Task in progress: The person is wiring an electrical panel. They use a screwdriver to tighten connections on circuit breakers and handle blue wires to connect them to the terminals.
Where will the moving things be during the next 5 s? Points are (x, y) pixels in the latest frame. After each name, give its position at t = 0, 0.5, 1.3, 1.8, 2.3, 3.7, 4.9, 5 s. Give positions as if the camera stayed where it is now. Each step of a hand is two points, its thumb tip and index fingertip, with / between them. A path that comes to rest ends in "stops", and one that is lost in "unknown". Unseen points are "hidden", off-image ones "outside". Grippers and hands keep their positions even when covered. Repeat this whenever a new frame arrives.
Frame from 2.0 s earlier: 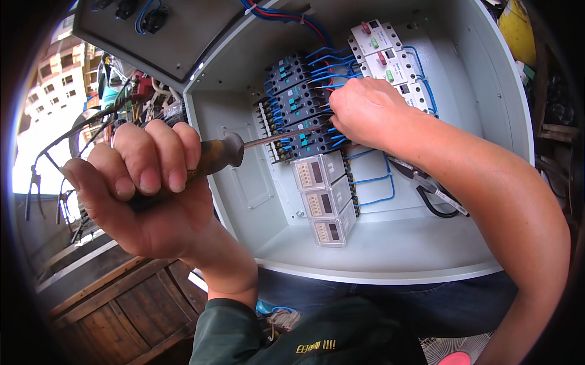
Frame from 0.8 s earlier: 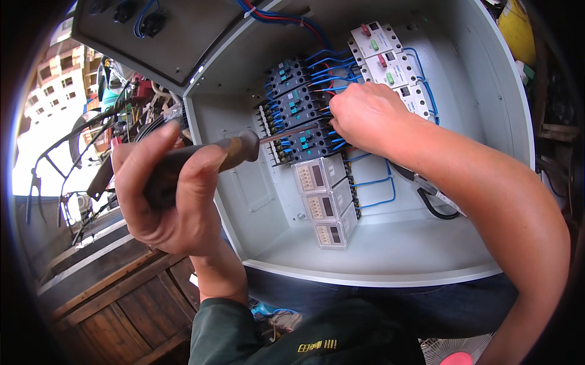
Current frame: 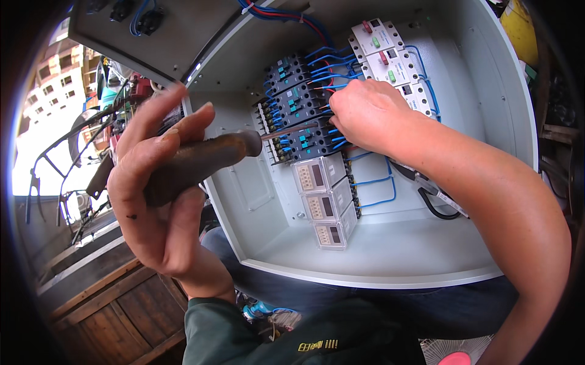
screwdriver with worn grey-yellow handle: (229, 149) (224, 146) (219, 130) (217, 149) (220, 149) (212, 135) (205, 158) (199, 168)
left hand: (194, 194)/(156, 126) (198, 187)/(173, 154) (198, 154)/(132, 116) (214, 200)/(161, 136) (193, 182)/(156, 150) (189, 158)/(130, 121) (93, 189)/(130, 106) (91, 203)/(124, 110)
right hand: (358, 119)/(349, 120) (361, 125)/(353, 123) (366, 127)/(364, 128) (366, 127)/(362, 127) (367, 131)/(360, 129) (367, 117)/(366, 119) (376, 118)/(368, 120) (376, 118)/(367, 120)

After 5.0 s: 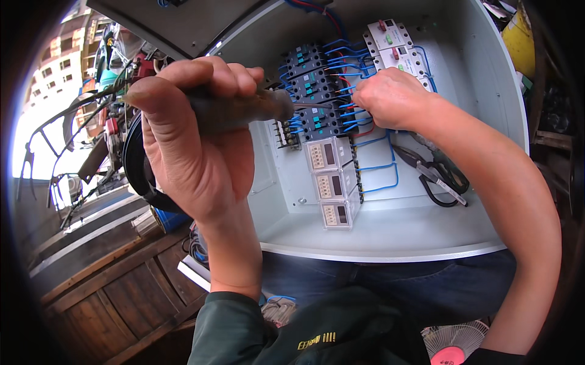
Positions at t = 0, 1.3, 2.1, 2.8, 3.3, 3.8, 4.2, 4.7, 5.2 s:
screwdriver with worn grey-yellow handle: (251, 107) (239, 92) (230, 113) (226, 101) (201, 80) (242, 70) (251, 66) (249, 37) (245, 43)
left hand: (113, 132)/(184, 40) (160, 91)/(218, 68) (162, 88)/(207, 86) (125, 111)/(213, 82) (77, 121)/(122, 86) (96, 86)/(155, 80) (102, 81)/(168, 77) (126, 91)/outside (207, 60)/outside
right hand: (383, 109)/(375, 111) (381, 106)/(374, 107) (384, 111)/(377, 113) (378, 111)/(374, 112) (371, 85)/(373, 82) (377, 91)/(372, 95) (372, 93)/(365, 93) stops

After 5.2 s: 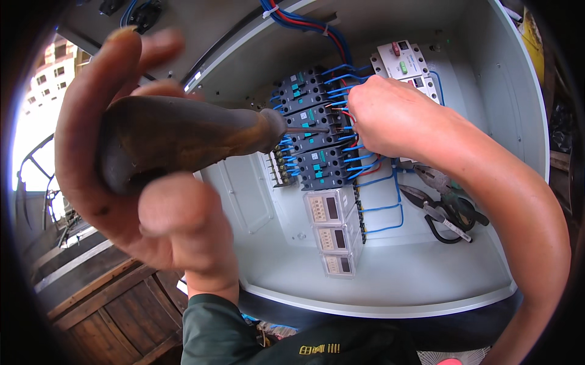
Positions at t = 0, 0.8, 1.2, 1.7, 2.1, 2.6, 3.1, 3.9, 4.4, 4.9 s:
screwdriver with worn grey-yellow handle: (215, 135) (221, 156) (244, 154) (232, 159) (233, 155) (232, 159) (227, 151) (224, 155) (222, 154) (228, 156)
left hand: (159, 203)/(90, 65) (191, 187)/(153, 135) (217, 185)/(223, 105) (174, 227)/(155, 146) (175, 224)/(143, 130) (176, 215)/(159, 130) (176, 199)/(140, 122) (184, 206)/(126, 131) (190, 204)/(137, 118) (212, 199)/(138, 138)
right hand: (378, 128)/(369, 126) (377, 128)/(367, 124) (378, 128)/(367, 124) (373, 127)/(364, 124) (369, 131)/(361, 128) (369, 129)/(361, 128) (375, 136)/(369, 135) stops

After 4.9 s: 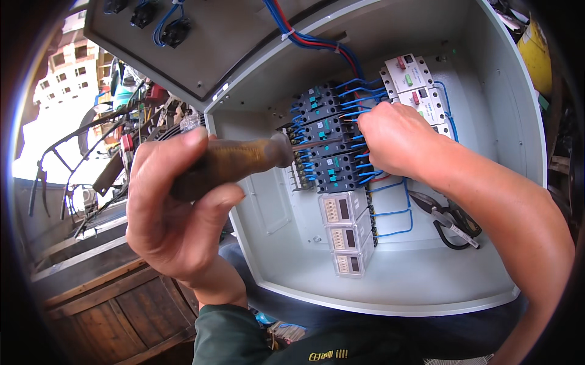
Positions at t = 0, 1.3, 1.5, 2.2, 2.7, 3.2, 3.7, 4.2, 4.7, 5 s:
screwdriver with worn grey-yellow handle: (254, 155) (231, 165) (243, 169) (252, 177) (266, 160) (241, 162) (263, 160) (224, 158) (249, 147) (262, 134)
left hand: (240, 188)/(183, 137) (151, 190)/(164, 92) (163, 181)/(190, 143) (135, 151)/(191, 181) (153, 143)/(198, 145) (131, 158)/(186, 144) (130, 151)/(182, 152) (90, 186)/(138, 177) (104, 162)/(169, 157) (116, 165)/(161, 90)
right hand: (388, 147)/(382, 145) (385, 144)/(381, 141) (385, 144)/(381, 141) (384, 140)/(379, 139) (382, 141)/(377, 137) (386, 119)/(379, 117) (378, 122)/(373, 119) (380, 129)/(377, 124) (373, 124)/(368, 120) (370, 126)/(364, 122)

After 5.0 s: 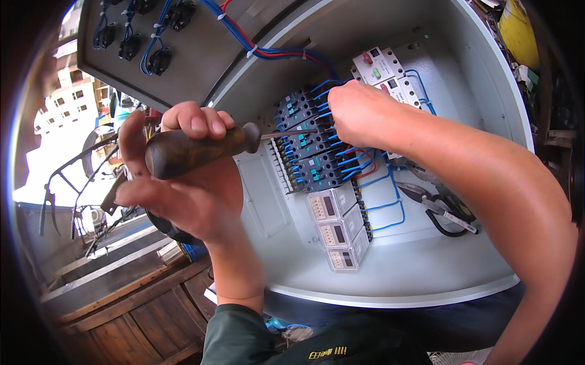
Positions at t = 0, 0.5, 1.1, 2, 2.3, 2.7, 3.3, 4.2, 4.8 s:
screwdriver with worn grey-yellow handle: (229, 143) (229, 146) (224, 145) (222, 148) (225, 145) (227, 146) (223, 148) (216, 147) (216, 145)
left hand: (118, 178)/(145, 119) (187, 148)/(143, 125) (183, 138)/(150, 115) (178, 171)/(147, 141) (175, 172)/(143, 137) (184, 183)/(147, 133) (195, 151)/(154, 130) (187, 171)/(157, 125) (187, 161)/(155, 124)
right hand: (348, 124)/(344, 121) (347, 122)/(343, 120) (347, 123)/(340, 119) (345, 123)/(340, 119) (348, 124)/(341, 123) (351, 126)/(349, 127) (353, 129)/(352, 129) (362, 131)/(359, 132) (359, 131)/(355, 136)

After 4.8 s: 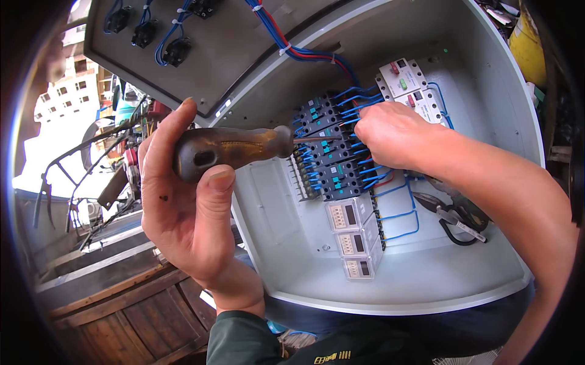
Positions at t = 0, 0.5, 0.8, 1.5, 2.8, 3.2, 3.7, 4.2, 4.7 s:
screwdriver with worn grey-yellow handle: (254, 145) (248, 143) (252, 146) (255, 155) (247, 142) (269, 167) (271, 168) (263, 155) (258, 160)
left hand: (222, 161)/(179, 114) (212, 155)/(171, 105) (224, 161)/(173, 109) (225, 190)/(174, 119) (149, 157)/(166, 91) (102, 155)/(174, 209) (141, 143)/(189, 183) (155, 129)/(195, 141) (145, 152)/(191, 133)

